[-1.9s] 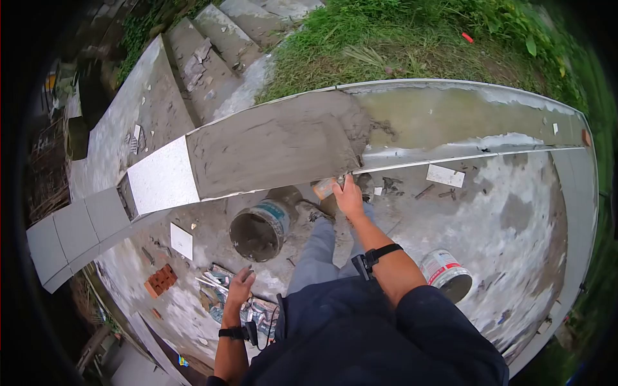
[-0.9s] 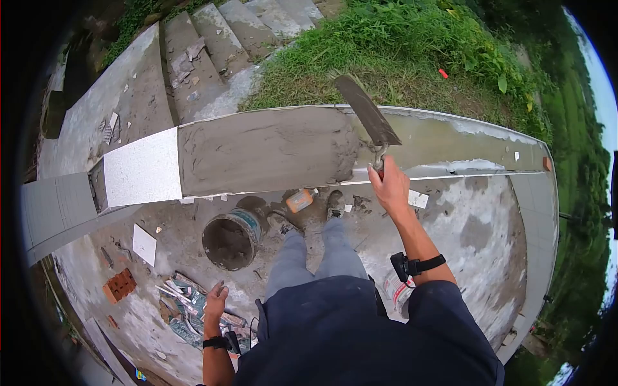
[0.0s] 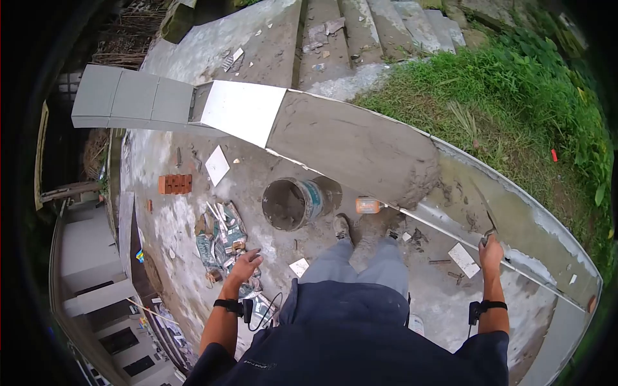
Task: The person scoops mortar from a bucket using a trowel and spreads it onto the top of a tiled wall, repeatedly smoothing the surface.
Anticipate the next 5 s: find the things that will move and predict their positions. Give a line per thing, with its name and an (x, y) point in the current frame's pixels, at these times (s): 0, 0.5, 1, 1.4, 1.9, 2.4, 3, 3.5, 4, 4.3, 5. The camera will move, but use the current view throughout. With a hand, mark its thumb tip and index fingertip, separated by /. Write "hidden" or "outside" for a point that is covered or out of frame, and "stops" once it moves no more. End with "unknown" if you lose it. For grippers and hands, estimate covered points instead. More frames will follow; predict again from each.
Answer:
steel trowel with red handle: (488, 214) (470, 217) (333, 188) (362, 204) (442, 235) (472, 225) (397, 209) (350, 215) (331, 181) (292, 152) (321, 163)
left hand: (261, 259)/(258, 249) (259, 251)/(258, 244) (249, 236)/(250, 230) (253, 242)/(255, 237) (266, 229)/(268, 221) (268, 239)/(267, 230) (265, 237)/(265, 228) (251, 230)/(252, 223) (251, 224)/(253, 217) (237, 238)/(238, 233) (239, 230)/(241, 225)
right hand: (481, 245)/(488, 240) (460, 249)/(468, 246) (331, 216)/(345, 215) (359, 232)/(372, 230) (434, 267)/(446, 265) (463, 250)/(472, 252) (388, 231)/(392, 233) (349, 235)/(354, 233) (335, 201)/(347, 200) (295, 163)/(307, 161) (329, 177)/(337, 173)

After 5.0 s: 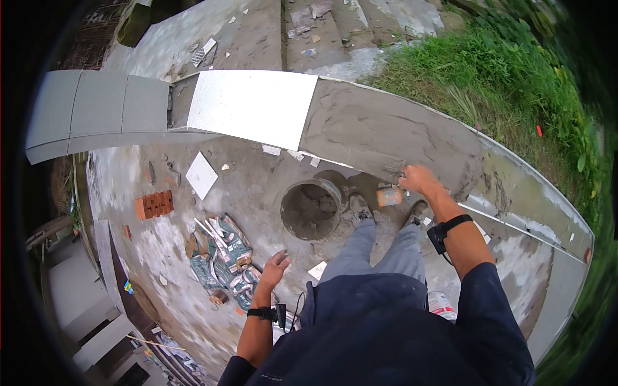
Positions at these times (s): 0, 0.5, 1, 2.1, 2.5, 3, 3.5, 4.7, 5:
steel trowel with red handle: (386, 166) (411, 168) (363, 134) (309, 173) (325, 170) (344, 161) (372, 148) (334, 131) (348, 125)
left hand: (289, 260)/(285, 251) (291, 256)/(287, 247) (281, 280)/(277, 273) (285, 279)/(283, 273) (286, 273)/(284, 265) (286, 277)/(284, 270) (284, 274)/(281, 267) stops
right hand: (402, 181)/(405, 176) (413, 189)/(420, 184) (368, 156)/(375, 155) (299, 188)/(304, 196) (320, 193)/(331, 196) (340, 178)/(351, 177) (370, 167)/(380, 166) (329, 139)/(328, 146) (343, 134)/(341, 141)

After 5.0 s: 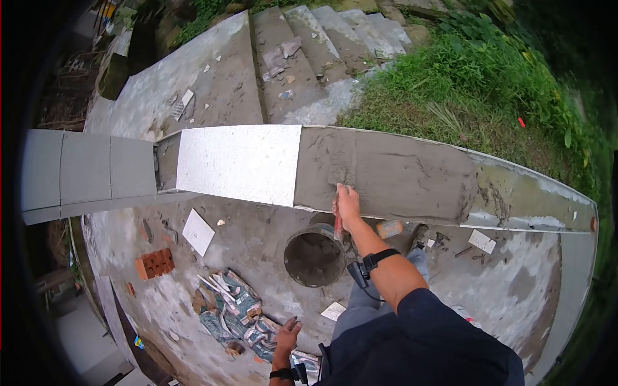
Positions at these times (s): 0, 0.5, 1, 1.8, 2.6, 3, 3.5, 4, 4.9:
steel trowel with red handle: (341, 174) (334, 169) (358, 174) (399, 176) (432, 180) (451, 183) (481, 189) (352, 188) (471, 206)
left hand: (300, 324)/(296, 318) (299, 319)/(294, 312) (301, 307)/(297, 299) (308, 304)/(302, 296) (319, 305)/(312, 297) (326, 304)/(319, 296) (324, 302)/(317, 293) (308, 318)/(301, 310) (338, 294)/(330, 283)
right hand: (337, 185)/(336, 191) (326, 188)/(334, 192) (348, 191)/(351, 195) (387, 192)/(391, 194) (423, 196)/(425, 199) (442, 199)/(443, 202) (471, 199)/(468, 206) (346, 214)/(355, 213) (462, 221)/(465, 223)

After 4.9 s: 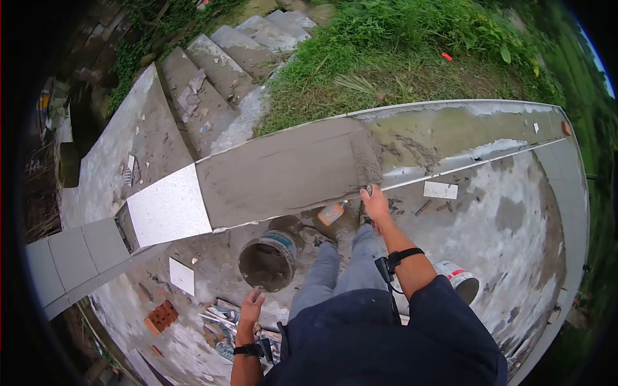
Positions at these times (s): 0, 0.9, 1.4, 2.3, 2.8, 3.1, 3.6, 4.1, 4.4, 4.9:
steel trowel with red handle: (368, 170) (280, 205) (385, 175) (239, 214) (320, 198) (383, 188) (215, 203) (351, 170) (328, 176) (211, 184)
left hand: (263, 295)/(258, 287) (282, 328)/(278, 323) (309, 320)/(303, 317) (234, 311)/(231, 307) (233, 296)/(232, 293) (220, 270)/(219, 265) (219, 300)/(219, 295) (220, 292)/(220, 287) (209, 279)/(210, 274) (227, 314)/(227, 309)
right hand: (361, 190)/(370, 190) (295, 214)/(302, 205) (403, 180)/(399, 172) (247, 235)/(256, 228) (323, 230)/(335, 221) (376, 218)/(385, 216) (219, 227)/(226, 221) (343, 200)/(352, 197) (321, 207)/(329, 206) (213, 209)/(224, 203)

